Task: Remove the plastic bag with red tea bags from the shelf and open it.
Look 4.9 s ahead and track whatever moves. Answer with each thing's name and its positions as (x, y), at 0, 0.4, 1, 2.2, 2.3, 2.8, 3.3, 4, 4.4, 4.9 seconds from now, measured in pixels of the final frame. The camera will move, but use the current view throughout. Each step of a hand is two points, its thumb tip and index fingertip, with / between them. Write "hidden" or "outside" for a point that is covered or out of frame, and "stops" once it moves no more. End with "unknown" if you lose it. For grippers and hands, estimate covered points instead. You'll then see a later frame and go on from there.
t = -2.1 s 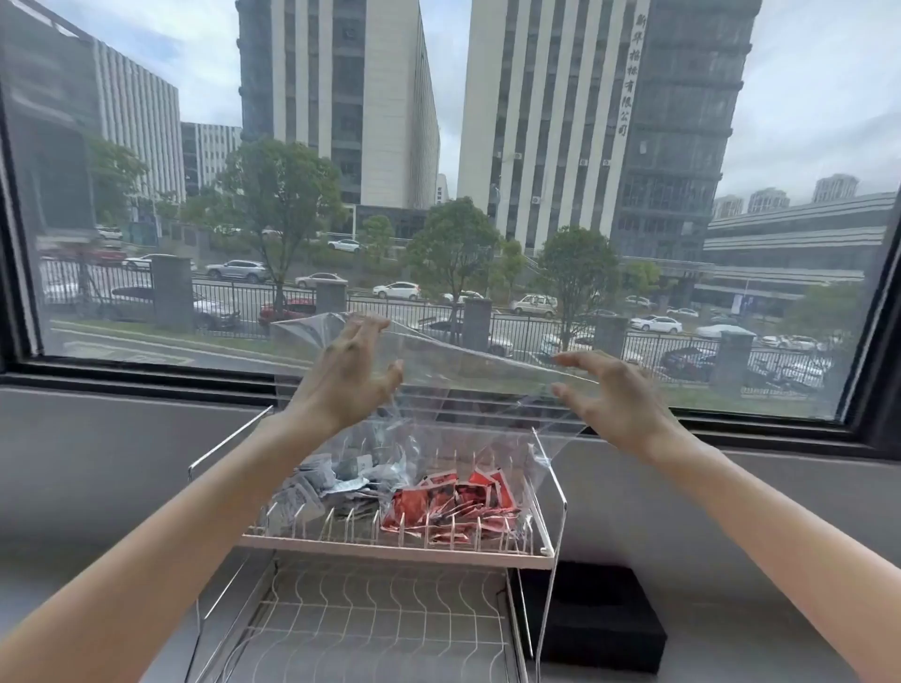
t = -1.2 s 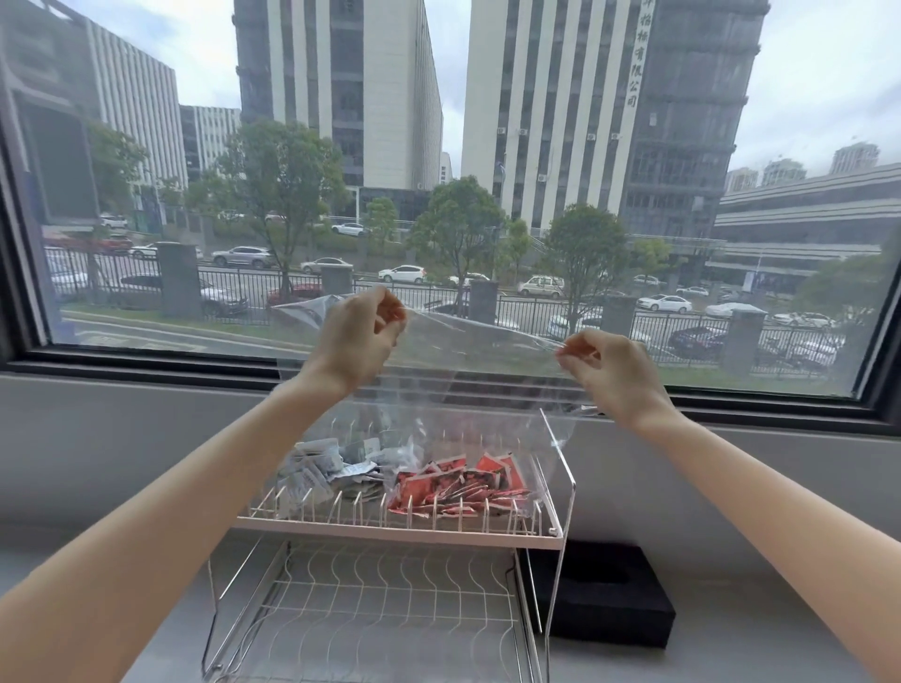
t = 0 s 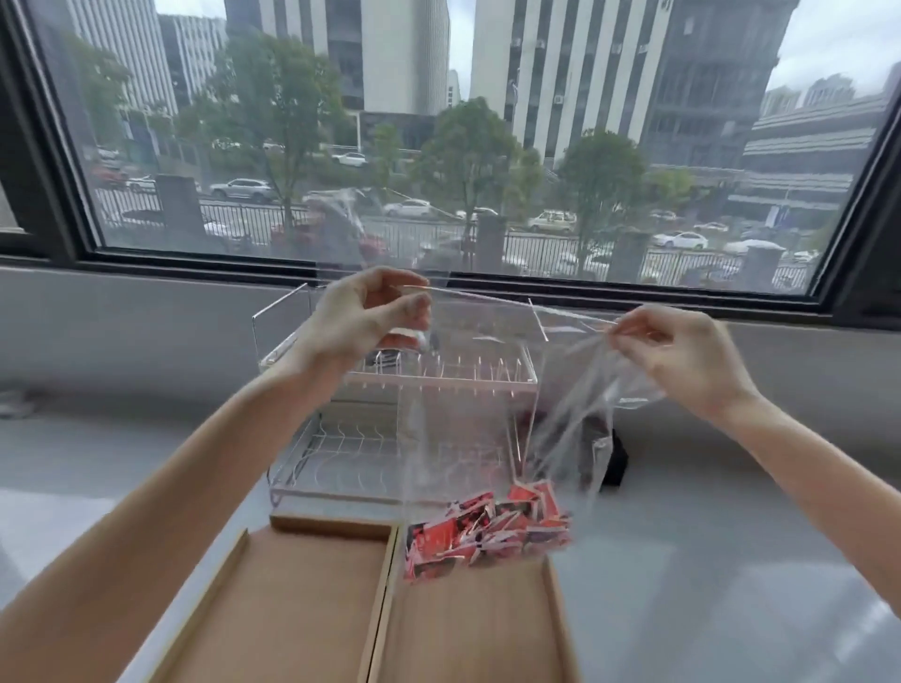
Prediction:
clear plastic bag for red tea bags: (493, 430) (488, 517) (485, 509) (483, 501) (487, 505) (488, 506) (480, 500) (466, 487) (455, 502) (472, 487)
bunch of red tea bags: (486, 531) (481, 593) (480, 577) (477, 571) (479, 576) (480, 575) (470, 576) (464, 560) (450, 579) (467, 564)
left hand: (427, 305)/(432, 293) (430, 410)/(434, 414) (453, 435)/(458, 428) (440, 443)/(451, 444) (441, 436)/(447, 442) (472, 441)/(465, 436) (449, 424)/(464, 432) (430, 412)/(445, 423) (431, 427)/(445, 437) (416, 412)/(432, 424)
right hand: (606, 348)/(599, 341) (576, 436)/(573, 438) (480, 446)/(480, 414) (496, 363)/(490, 369) (507, 353)/(499, 361) (504, 421)/(505, 420) (487, 435)/(499, 415) (510, 397)/(515, 395) (509, 424)/(510, 417) (536, 383)/(528, 392)

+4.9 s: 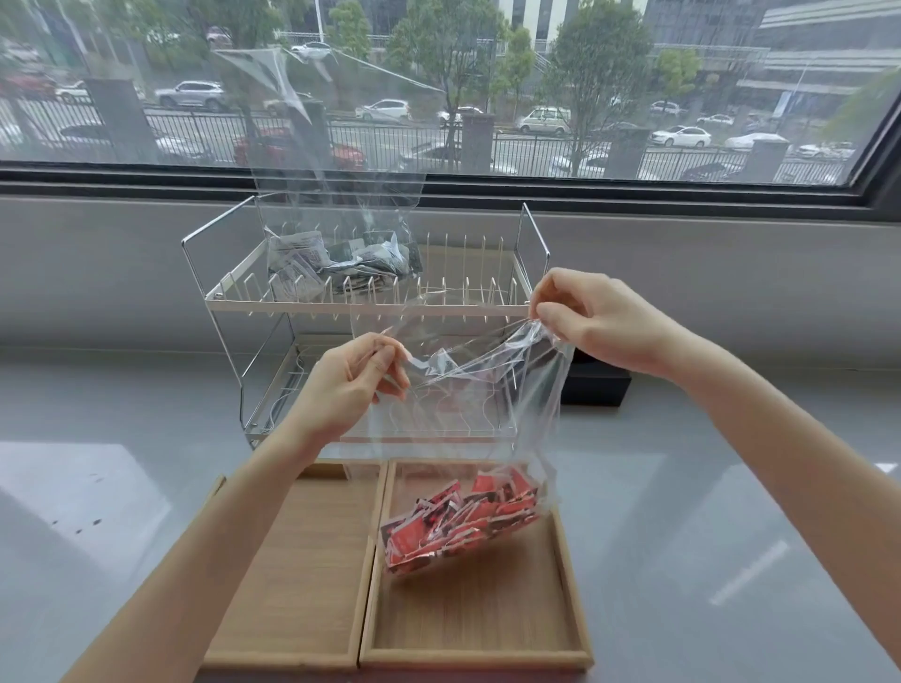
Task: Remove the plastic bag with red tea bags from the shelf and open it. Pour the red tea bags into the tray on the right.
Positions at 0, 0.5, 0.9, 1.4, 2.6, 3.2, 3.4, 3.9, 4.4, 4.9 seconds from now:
clear plastic bag for red tea bags: (462, 434) (455, 443) (479, 426) (471, 439) (476, 443) (476, 450) (473, 450) (491, 480) (489, 538) (482, 549)
bunch of red tea bags: (459, 518) (455, 532) (478, 519) (460, 522) (468, 533) (472, 540) (470, 540) (481, 584) (471, 655) (475, 640)
left hand: (390, 348)/(410, 362) (398, 362)/(418, 378) (397, 347)/(417, 363) (400, 360)/(422, 376) (426, 459)/(395, 410) (430, 516)/(413, 488) (430, 510)/(428, 503) (422, 517)/(422, 511) (421, 604)/(368, 532) (417, 583)/(395, 560)
right hand: (537, 306)/(528, 318) (543, 356)/(544, 352) (550, 303)/(540, 318) (569, 365)/(566, 355) (546, 469)/(538, 454) (515, 490)/(512, 490) (517, 487)/(515, 495) (557, 496)/(554, 524) (555, 564)/(567, 548) (531, 623)/(544, 608)

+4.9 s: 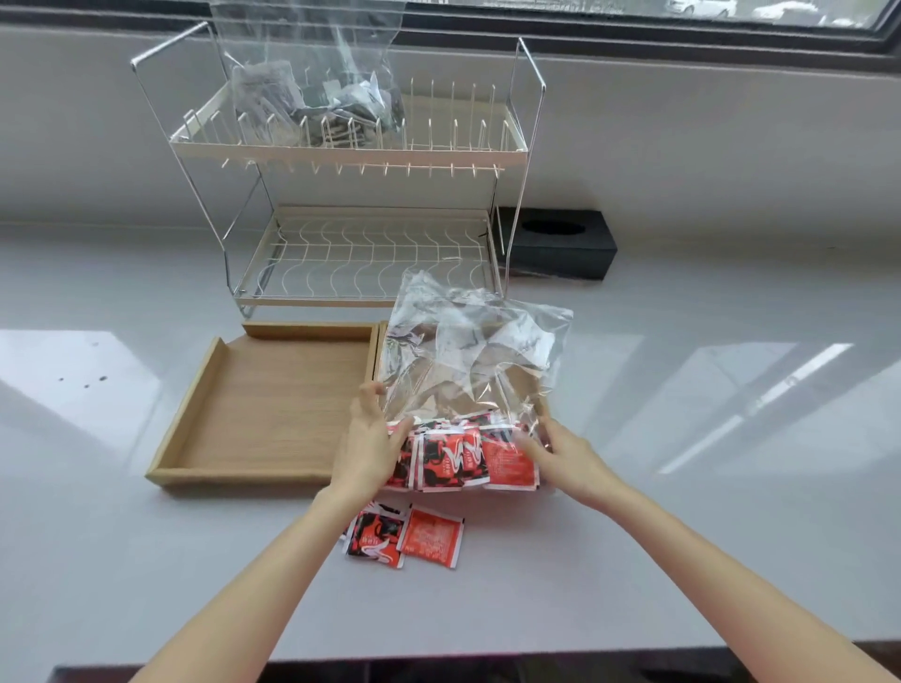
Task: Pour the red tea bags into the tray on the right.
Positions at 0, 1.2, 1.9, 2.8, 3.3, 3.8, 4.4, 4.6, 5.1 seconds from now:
clear plastic bag for red tea bags: (469, 383) (457, 371) (466, 252) (469, 169) (468, 228) (462, 365) (467, 389) (459, 385) (467, 376)
bunch of red tea bags: (462, 455) (443, 386) (457, 354) (457, 398) stops
left hand: (411, 412)/(390, 397) (399, 335)/(410, 333) (390, 154)/(393, 191) (391, 44)/(396, 80) (377, 260)/(373, 247) (399, 409)/(387, 386) (382, 355)/(376, 373) (376, 352)/(387, 368) (367, 342)/(371, 349)
right hand: (511, 438)/(522, 433) (523, 328)/(519, 342) (557, 142)/(537, 144) (590, 33)/(570, 34) (562, 250)/(550, 207) (533, 420)/(529, 395) (521, 371)/(542, 366) (522, 367)/(530, 363) (560, 353)/(565, 331)

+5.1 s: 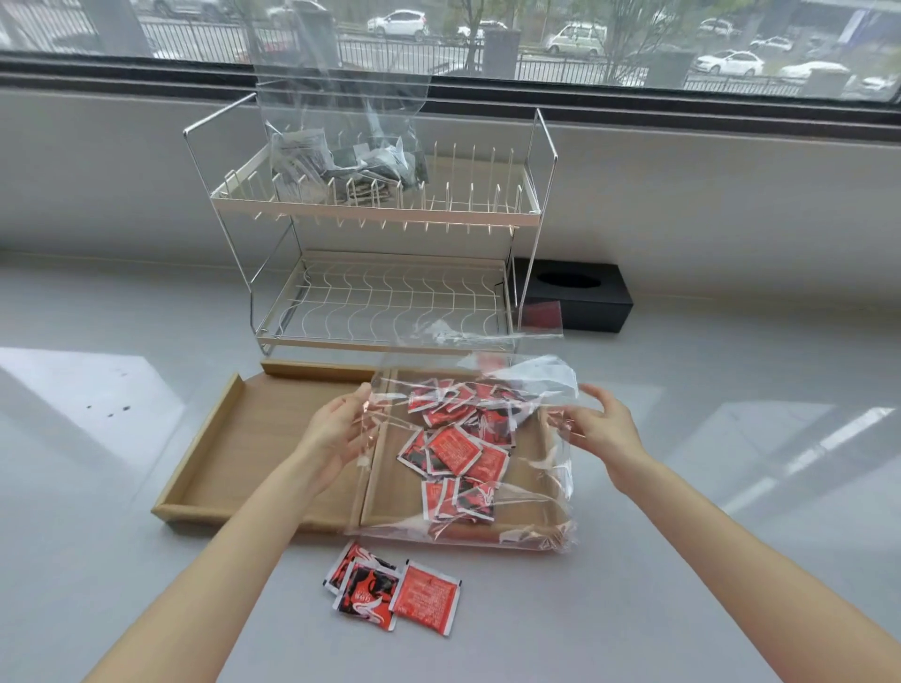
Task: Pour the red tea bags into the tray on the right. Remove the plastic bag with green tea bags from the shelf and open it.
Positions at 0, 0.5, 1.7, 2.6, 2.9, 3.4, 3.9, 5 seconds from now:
clear plastic bag for red tea bags: (472, 430) (508, 387) (622, 381) stops
clear plastic bag of green tea bags: (345, 118) (345, 118) (345, 118) (345, 118) (345, 118) (345, 118) (345, 118) (337, 87)
left hand: (374, 390)/(377, 398) (396, 360)/(399, 353) (542, 327)/(532, 311) (573, 335)/(558, 320) (553, 333)/(542, 312) (460, 304)/(451, 284) (354, 177)/(352, 174) (245, 23)/(259, 29)
right hand: (567, 412)/(574, 388) (602, 364)/(600, 349) (682, 319)/(688, 323) (653, 330)/(657, 313) (630, 335)/(621, 309) (538, 312)/(531, 280) (454, 213)/(456, 190) (422, 28)/(415, 22)

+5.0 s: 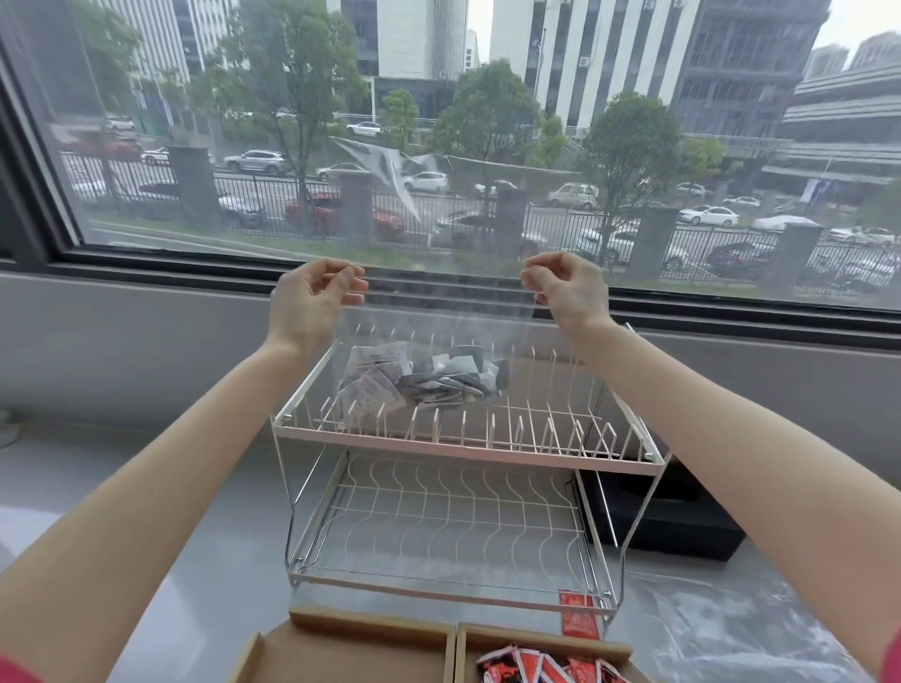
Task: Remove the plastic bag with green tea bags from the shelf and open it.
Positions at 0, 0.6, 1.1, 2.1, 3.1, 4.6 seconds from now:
clear plastic bag of green tea bags: (427, 310) (513, 232) (557, 496) (582, 674) outside outside
left hand: (349, 267)/(362, 272) (337, 114)/(360, 109) (435, 446)/(460, 451) (506, 554)/(538, 547) (515, 574)/(546, 597) (533, 570)/(530, 595)
right hand: (527, 267)/(524, 265) (711, 98)/(709, 79) (776, 463)/(767, 472) (754, 582)/(794, 512) (534, 591)/(519, 565) (577, 590)/(587, 536)

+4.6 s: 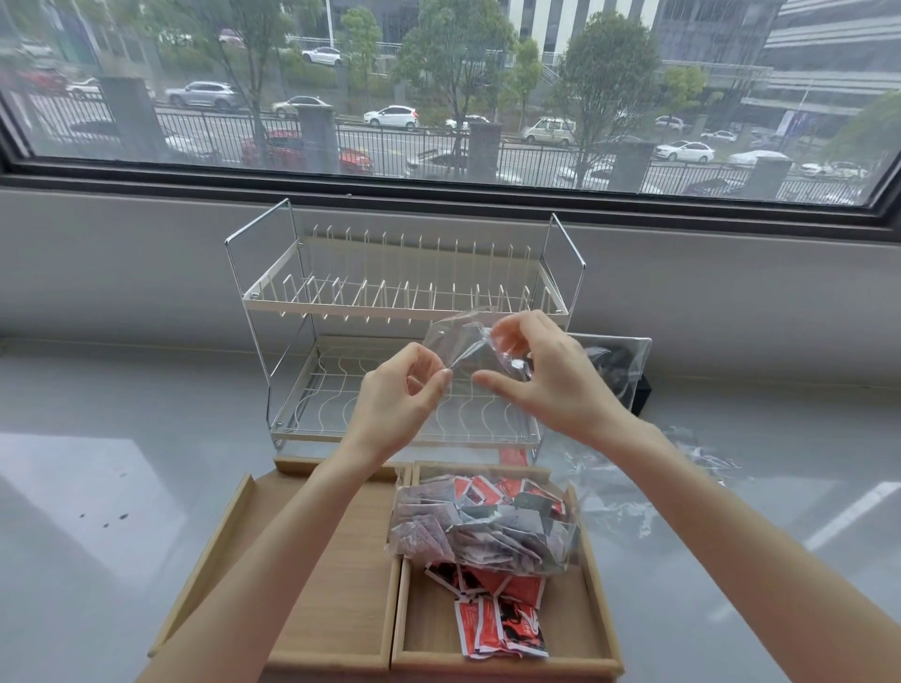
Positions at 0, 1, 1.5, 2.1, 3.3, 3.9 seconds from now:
clear plastic bag of green tea bags: (490, 458) (486, 447) (486, 444) (490, 442) (505, 440) (498, 450)
left hand: (448, 367)/(443, 377) (429, 363)/(428, 372) (415, 362)/(412, 372) (426, 364)/(424, 370) stops
right hand: (475, 369)/(486, 338) (531, 316)/(544, 307) (634, 277)/(636, 277) (569, 299)/(561, 302) (605, 302)/(603, 305) (567, 491)/(569, 444)

